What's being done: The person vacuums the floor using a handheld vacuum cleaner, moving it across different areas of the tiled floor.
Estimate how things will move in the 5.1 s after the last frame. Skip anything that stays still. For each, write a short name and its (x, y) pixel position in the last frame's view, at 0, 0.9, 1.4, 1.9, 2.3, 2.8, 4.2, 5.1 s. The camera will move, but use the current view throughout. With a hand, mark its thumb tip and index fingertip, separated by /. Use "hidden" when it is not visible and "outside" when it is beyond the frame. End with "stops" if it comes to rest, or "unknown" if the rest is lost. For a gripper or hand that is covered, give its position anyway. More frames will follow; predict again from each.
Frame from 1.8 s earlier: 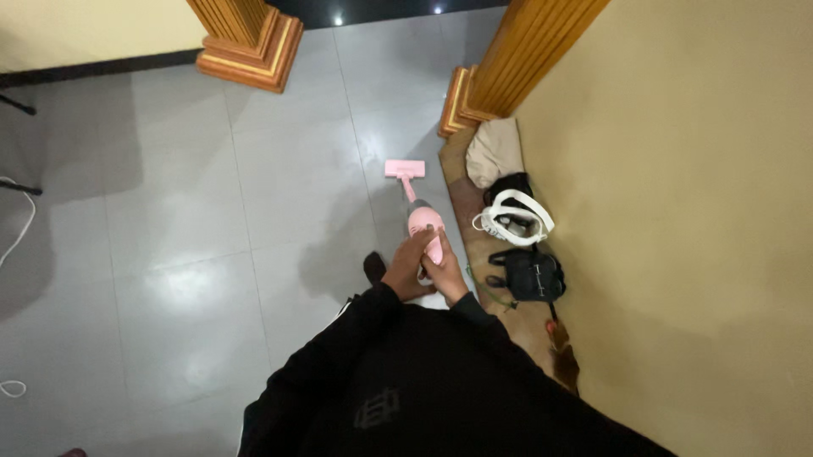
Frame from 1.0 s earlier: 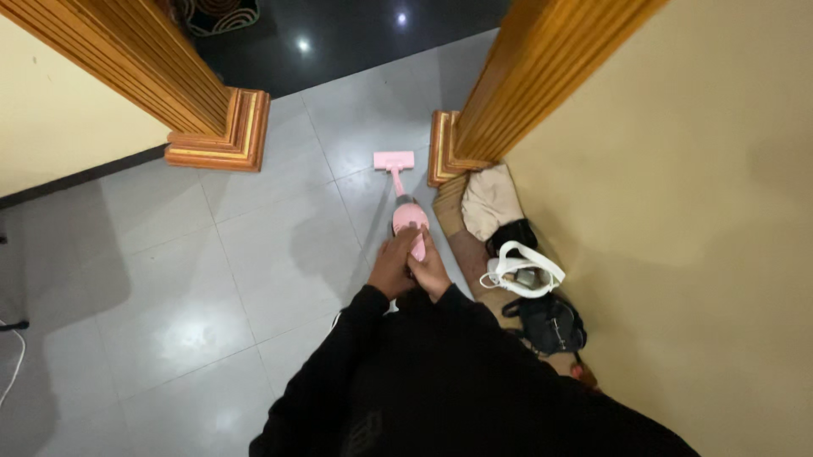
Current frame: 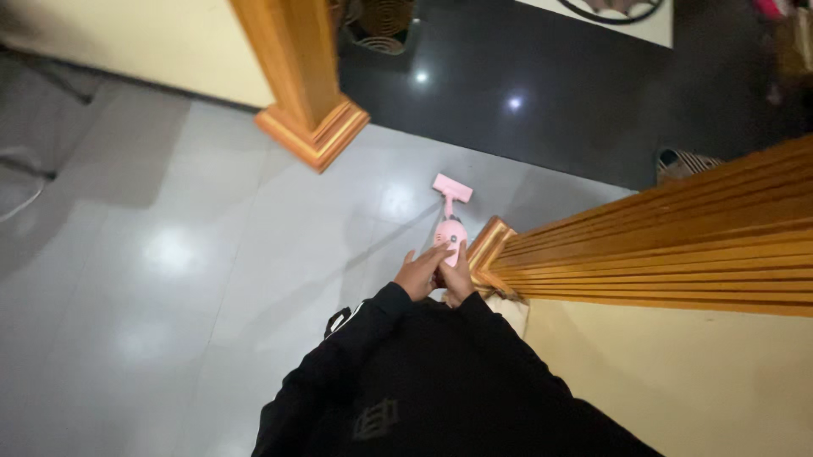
pink stick vacuum cleaner: (451, 222) (377, 419) outside outside outside outside (416, 289) (434, 152)
left hand: (436, 282)/(452, 252) outside outside outside outside outside (425, 379)/(439, 337) (449, 216)/(447, 172)
right hand: (437, 259)/(462, 240) outside/(404, 424) outside outside outside outside (424, 334)/(424, 317) (443, 187)/(451, 175)

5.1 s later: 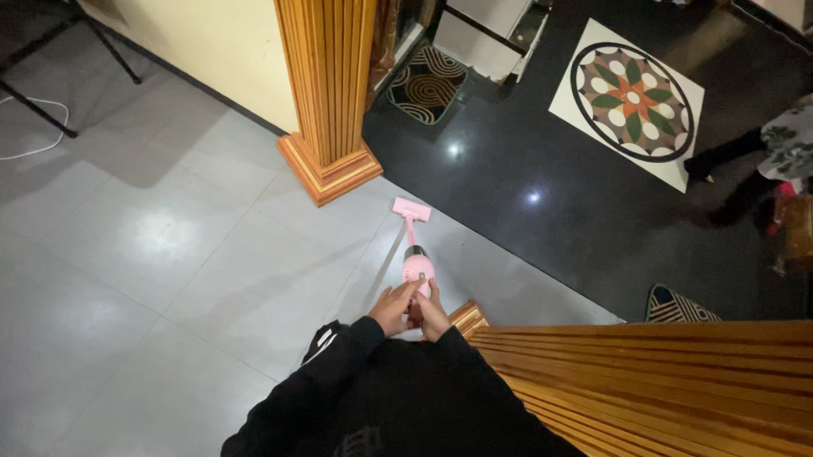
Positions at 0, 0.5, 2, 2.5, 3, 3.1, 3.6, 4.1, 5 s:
pink stick vacuum cleaner: (415, 255) (408, 281) outside outside (357, 402) (357, 384) (397, 284) (426, 221) (395, 292)
left hand: (414, 325)/(422, 280) (406, 348)/(416, 309) outside outside outside outside/(356, 441) (385, 351)/(402, 321) (426, 279)/(437, 246) (380, 364)/(396, 324)
right hand: (416, 291)/(429, 278) (410, 310)/(427, 299) outside outside (349, 455)/(378, 429) (349, 433)/(377, 409) (392, 325)/(410, 312) (424, 255)/(438, 252) (384, 333)/(405, 315)

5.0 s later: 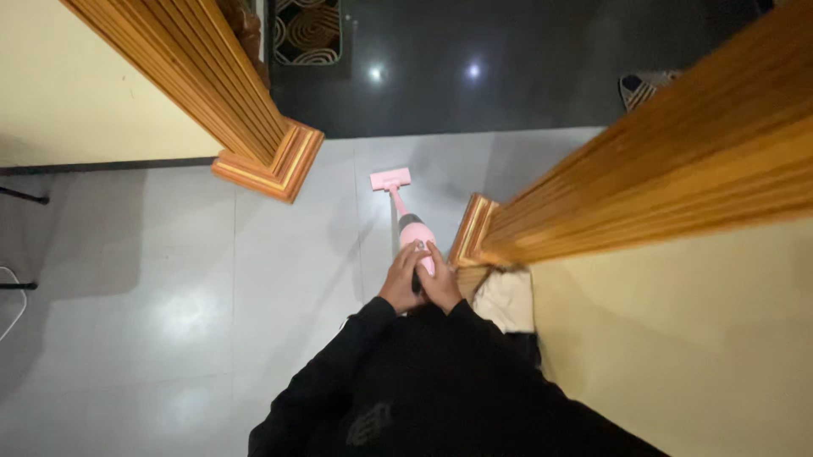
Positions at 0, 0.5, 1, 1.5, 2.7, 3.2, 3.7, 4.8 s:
pink stick vacuum cleaner: (410, 225) (424, 296) (467, 414) outside outside outside (417, 439) (348, 225)
left hand: (430, 292)/(426, 252) (443, 375)/(447, 331) outside/(503, 452) outside outside outside outside (389, 277)/(368, 246)
right hand: (419, 265)/(429, 240) (435, 341)/(443, 313) outside/(499, 437) outside outside outside outside/(448, 433) (371, 259)/(366, 235)

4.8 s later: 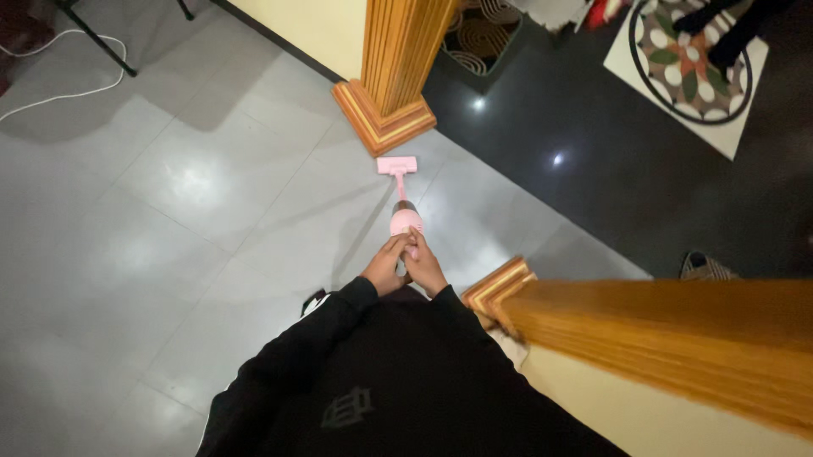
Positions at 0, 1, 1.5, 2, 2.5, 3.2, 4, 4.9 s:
pink stick vacuum cleaner: (404, 209) (403, 283) (386, 397) outside (378, 421) (431, 273) (452, 182) (326, 388)
left hand: (415, 277)/(413, 238) (399, 363)/(405, 316) outside/(388, 438) outside outside (419, 353)/(433, 312) (500, 217)/(453, 187) (379, 318)/(330, 347)
right hand: (404, 252)/(412, 228) (393, 331)/(405, 306) (370, 451)/(389, 422) outside outside/(385, 443) (423, 316)/(449, 292) (477, 215)/(455, 192) (371, 351)/(352, 348)

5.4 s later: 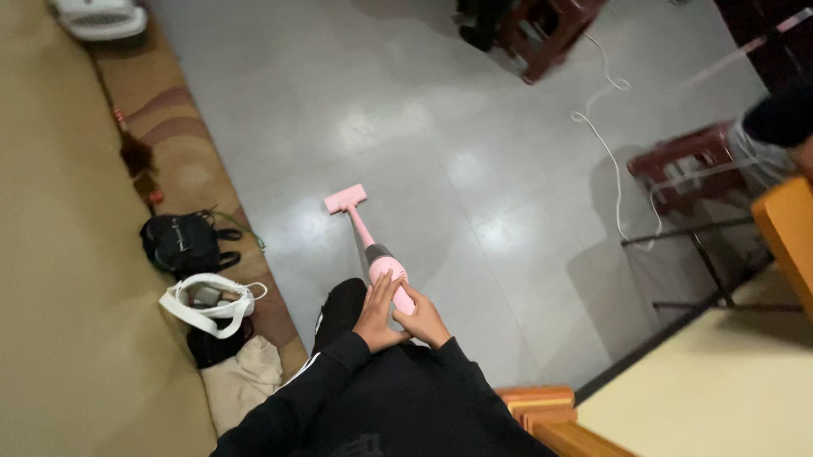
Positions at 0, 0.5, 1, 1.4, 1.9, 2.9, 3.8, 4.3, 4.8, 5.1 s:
pink stick vacuum cleaner: (379, 255) (364, 195) (350, 160) (326, 107) (305, 84) (358, 211) (367, 310) (355, 294) (348, 227) (335, 165)
left hand: (411, 335)/(400, 277) (402, 269)/(378, 221) (384, 231)/(369, 181) (347, 182)/(334, 135) (323, 154)/(308, 107) (381, 287)/(376, 236) (393, 394)/(401, 347) (382, 371)/(386, 328) (376, 296)/(376, 253) (362, 233)/(345, 186)
right hand: (395, 312)/(402, 280) (377, 250)/(381, 216) (358, 209)/(371, 184) (332, 158)/(346, 136) (307, 132)/(315, 107) (363, 255)/(373, 243) (380, 357)/(386, 350) (366, 341)/(373, 338) (361, 272)/(368, 267) (342, 216)/(351, 191)

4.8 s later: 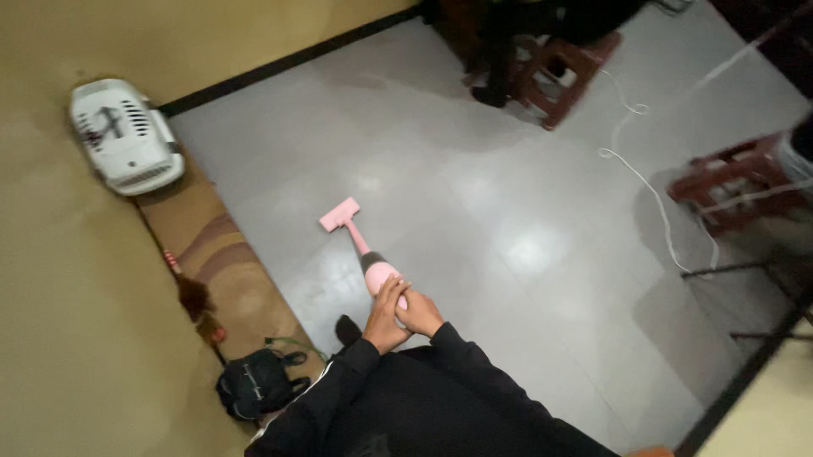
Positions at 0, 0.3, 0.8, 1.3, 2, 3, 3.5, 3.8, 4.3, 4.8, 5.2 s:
pink stick vacuum cleaner: (373, 263) (348, 205) (312, 134) (301, 121) (325, 187) (403, 317) (410, 389) (368, 395) (288, 314) (230, 220) (245, 184)
left hand: (415, 327)/(406, 284) (389, 266)/(363, 223) (353, 193)/(326, 153) (345, 173)/(319, 134) (361, 255)/(345, 205) (418, 413)/(441, 360) (334, 424)/(393, 424) (295, 364)/(341, 387) (215, 270)/(244, 311) (171, 157)/(188, 198) (199, 125)/(223, 160)
right hand: (395, 304)/(400, 297) (365, 252)/(368, 226) (329, 177)/(334, 155) (319, 155)/(323, 140) (339, 232)/(349, 213) (421, 358)/(428, 353) (377, 408)/(382, 415) (331, 374)/(341, 397) (243, 294)/(254, 308) (195, 191)/(203, 207) (226, 151)/(223, 185)

